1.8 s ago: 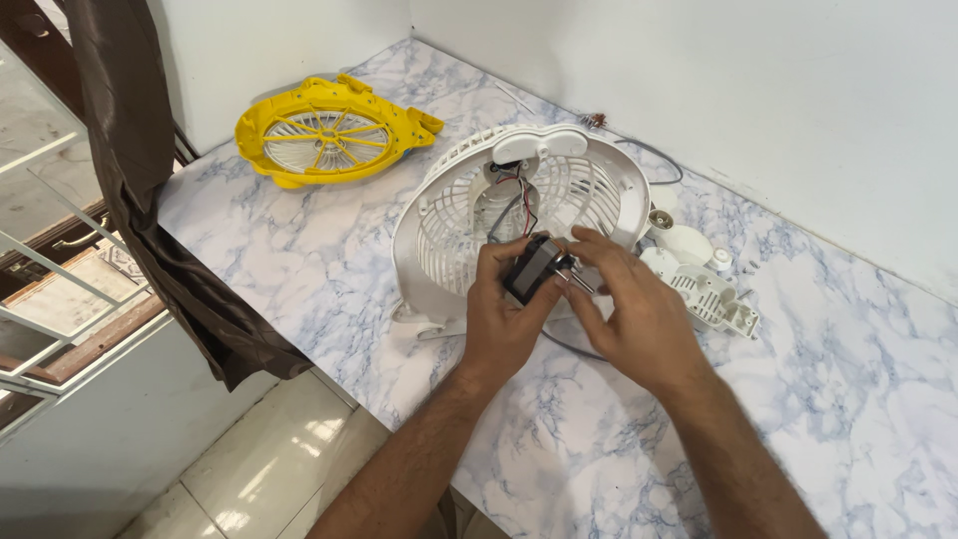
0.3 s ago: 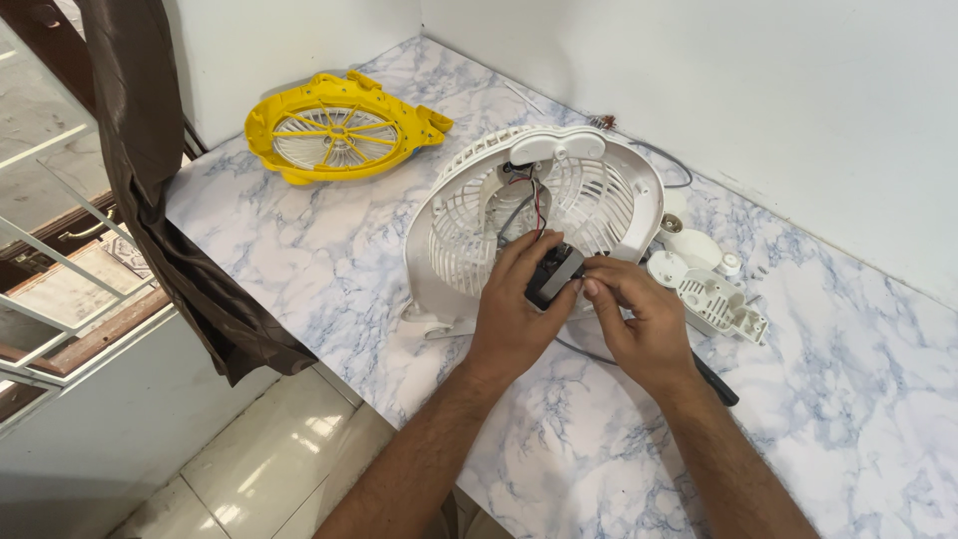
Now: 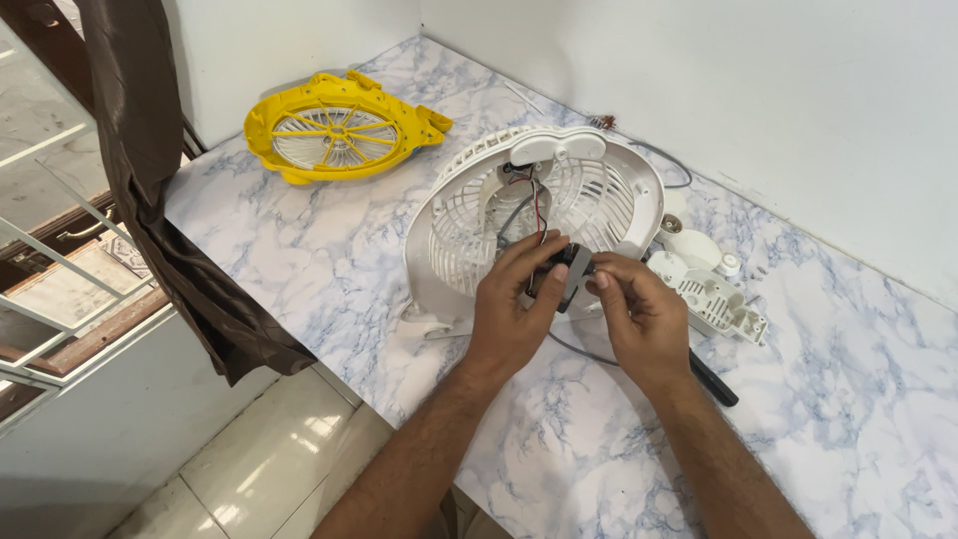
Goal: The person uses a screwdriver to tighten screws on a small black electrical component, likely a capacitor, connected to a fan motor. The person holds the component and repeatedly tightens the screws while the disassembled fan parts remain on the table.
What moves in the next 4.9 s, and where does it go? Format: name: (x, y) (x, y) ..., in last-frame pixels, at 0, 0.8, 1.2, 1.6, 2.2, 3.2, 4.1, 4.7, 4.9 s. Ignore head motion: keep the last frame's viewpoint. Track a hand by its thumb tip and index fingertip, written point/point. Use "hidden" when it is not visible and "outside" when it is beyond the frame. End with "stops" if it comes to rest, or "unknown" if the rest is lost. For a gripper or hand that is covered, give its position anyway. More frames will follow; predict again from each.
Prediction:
left hand: (563, 271)/(564, 239) (563, 269)/(566, 246) (560, 266)/(565, 249) (557, 267)/(562, 249) (565, 270)/(572, 241) (573, 300)/(561, 238) (576, 290)/(553, 240) (564, 280)/(554, 237) (551, 264)/(558, 240)

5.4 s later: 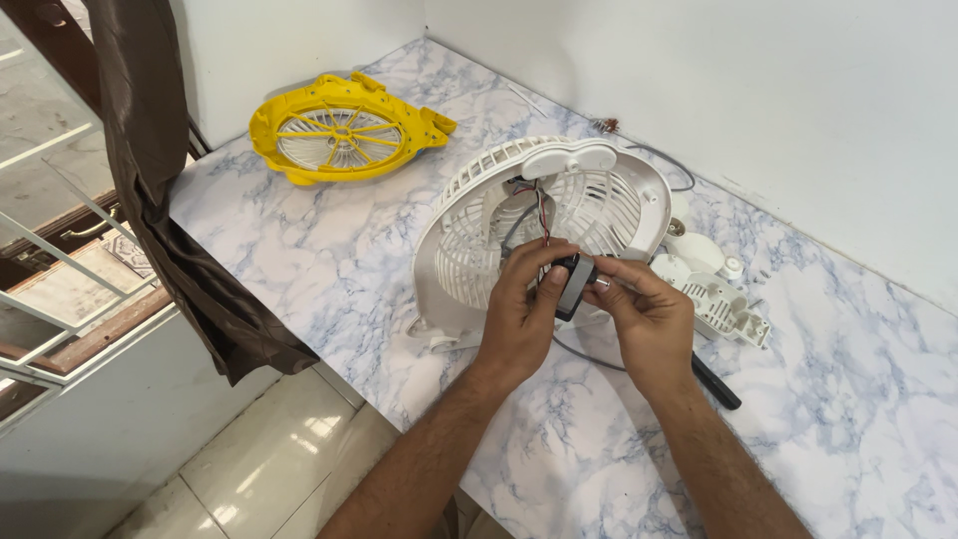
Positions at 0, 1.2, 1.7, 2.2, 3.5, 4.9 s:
left hand: (562, 267)/(574, 249) (562, 269)/(570, 258) (564, 270)/(574, 256) (580, 291)/(573, 245) stops

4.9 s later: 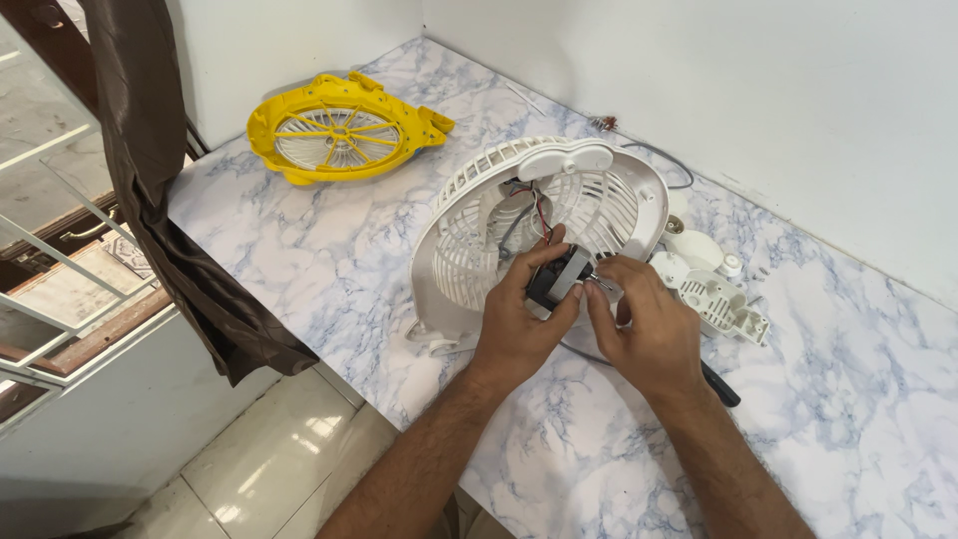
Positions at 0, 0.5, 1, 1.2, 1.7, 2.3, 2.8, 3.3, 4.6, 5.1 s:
small black fan motor: (561, 277) (560, 278) (551, 261) (558, 262) (564, 265) (562, 260) (565, 270) (561, 272) (572, 270) (570, 268)
left hand: (578, 294)/(564, 250) (577, 294)/(566, 250) (528, 259)/(529, 233) (532, 260)/(537, 235) (565, 274)/(545, 239) (573, 284)/(540, 240) (578, 296)/(546, 224) (572, 300)/(552, 230) (564, 296)/(565, 246) (553, 293)/(569, 249)
right hand: (589, 288)/(606, 273) (592, 280)/(603, 271) (580, 297)/(591, 254) (583, 286)/(590, 258) (594, 282)/(599, 259) (595, 282)/(599, 262) (601, 277)/(604, 269) (602, 272)/(585, 287) (591, 296)/(594, 240) (584, 302)/(585, 255)

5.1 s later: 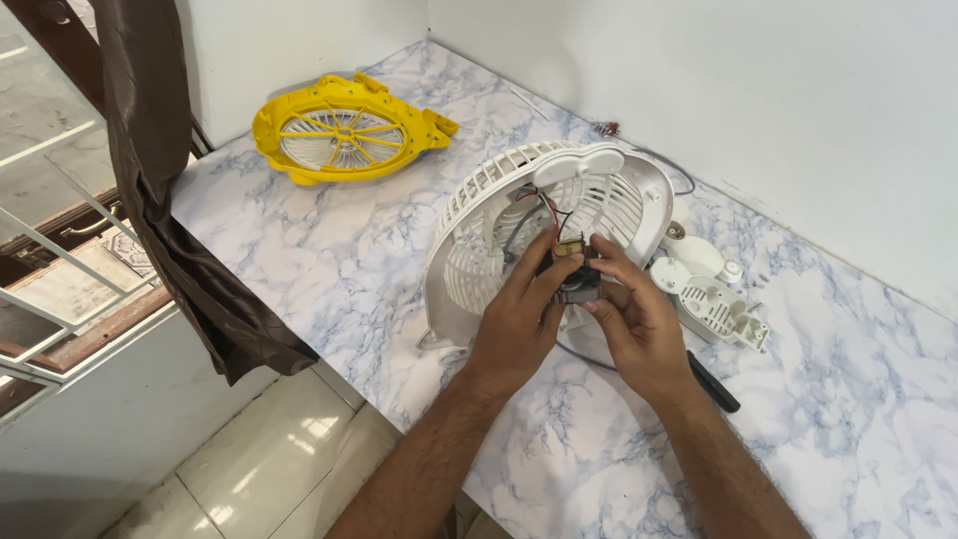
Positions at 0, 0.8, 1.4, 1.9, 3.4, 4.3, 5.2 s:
small black fan motor: (576, 273) (568, 271) (570, 271) (574, 268) (573, 265) (556, 266) (555, 264)
black-handled screwdriver: (708, 379) (708, 379) (708, 379) (708, 379) (708, 379) (708, 379) (720, 316)
left hand: (559, 298)/(577, 254) (572, 298)/(560, 244) (574, 302)/(561, 243) (566, 295)/(564, 247) (559, 294)/(573, 259) (566, 281)/(543, 234) (560, 279)/(544, 236)
right hand: (590, 306)/(591, 260) (597, 288)/(592, 279) (596, 288)/(605, 283) (588, 295)/(600, 281) (600, 292)/(590, 283) (654, 320)/(665, 302) (725, 332)/(726, 321)

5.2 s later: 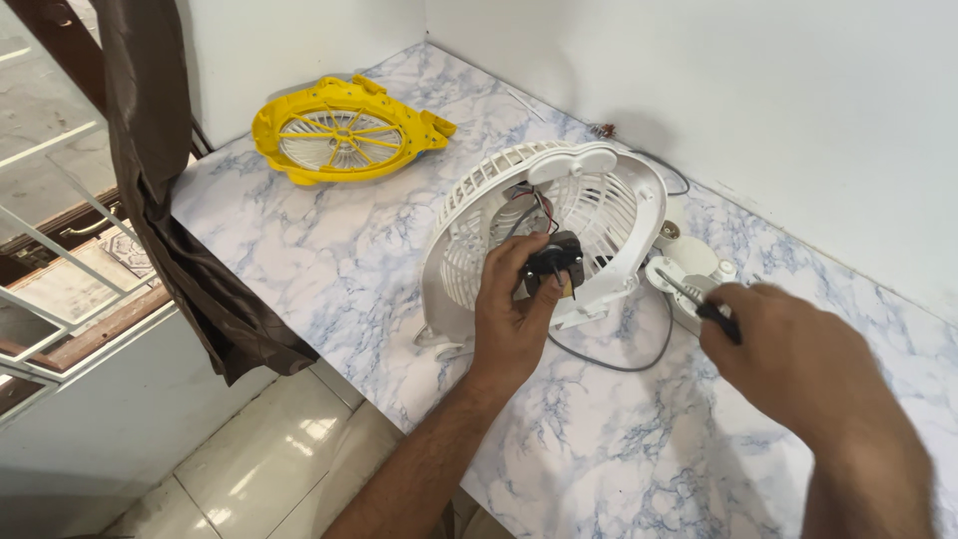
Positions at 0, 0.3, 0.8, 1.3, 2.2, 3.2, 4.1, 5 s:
small black fan motor: (554, 264) (545, 263) (538, 260) (537, 258) (524, 253) (525, 251) (547, 273) (561, 275)
black-handled screwdriver: (711, 311) (632, 295) (583, 288) (576, 287) (560, 273) (583, 291) (578, 290) (578, 306)
left hand: (559, 278)/(543, 237) (550, 276)/(534, 239) (543, 274)/(524, 239) (544, 276)/(525, 238) (536, 273)/(514, 240) (537, 273)/(516, 239) (566, 293)/(537, 242) (559, 303)/(552, 251)
right hand: (721, 332)/(722, 321) (644, 318)/(651, 284) (634, 317)/(629, 282) (632, 314)/(626, 283) (626, 312)/(629, 286) (615, 316)/(629, 281) (588, 314)/(598, 268) (596, 305)/(588, 282)

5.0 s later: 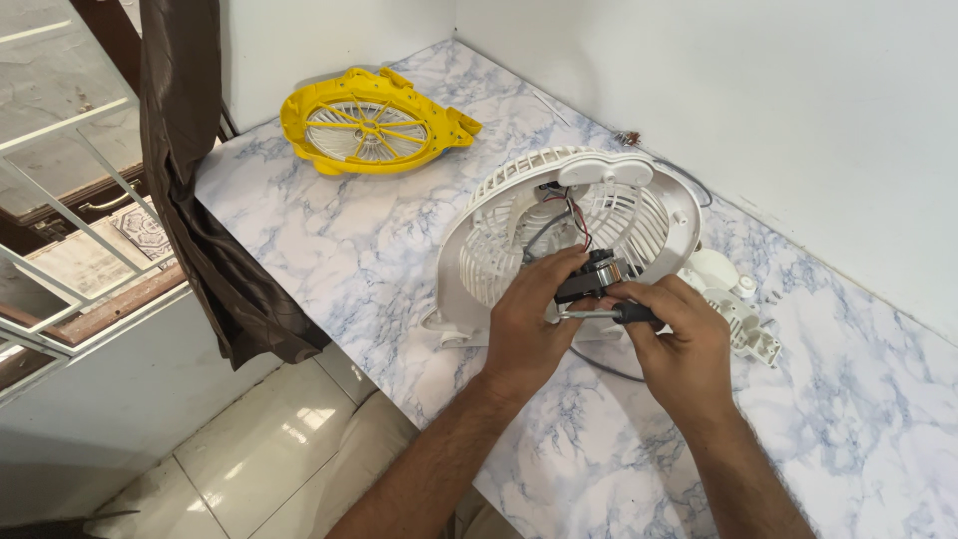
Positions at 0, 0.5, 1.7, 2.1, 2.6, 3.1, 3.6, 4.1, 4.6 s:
small black fan motor: (588, 279) (584, 273) (585, 258) (579, 260) stops
black-handled screwdriver: (629, 313) (638, 301) (707, 303) (688, 299) (670, 302) (670, 304) (660, 299) (660, 298) (665, 283)
left hand: (583, 306)/(582, 253) (596, 300)/(587, 256) (610, 261)/(589, 231) (600, 262)/(582, 233) (602, 267)/(582, 234) (600, 268)/(584, 234) (602, 271)/(583, 235) (603, 273)/(584, 231) (604, 270)/(582, 225)
right hand: (621, 311)/(616, 287) (610, 305)/(616, 289) (717, 324)/(744, 299) (698, 320)/(722, 294) (672, 325)/(708, 297) (701, 337)/(731, 283) (679, 334)/(670, 304) (689, 344)/(669, 305) (700, 326)/(693, 277)

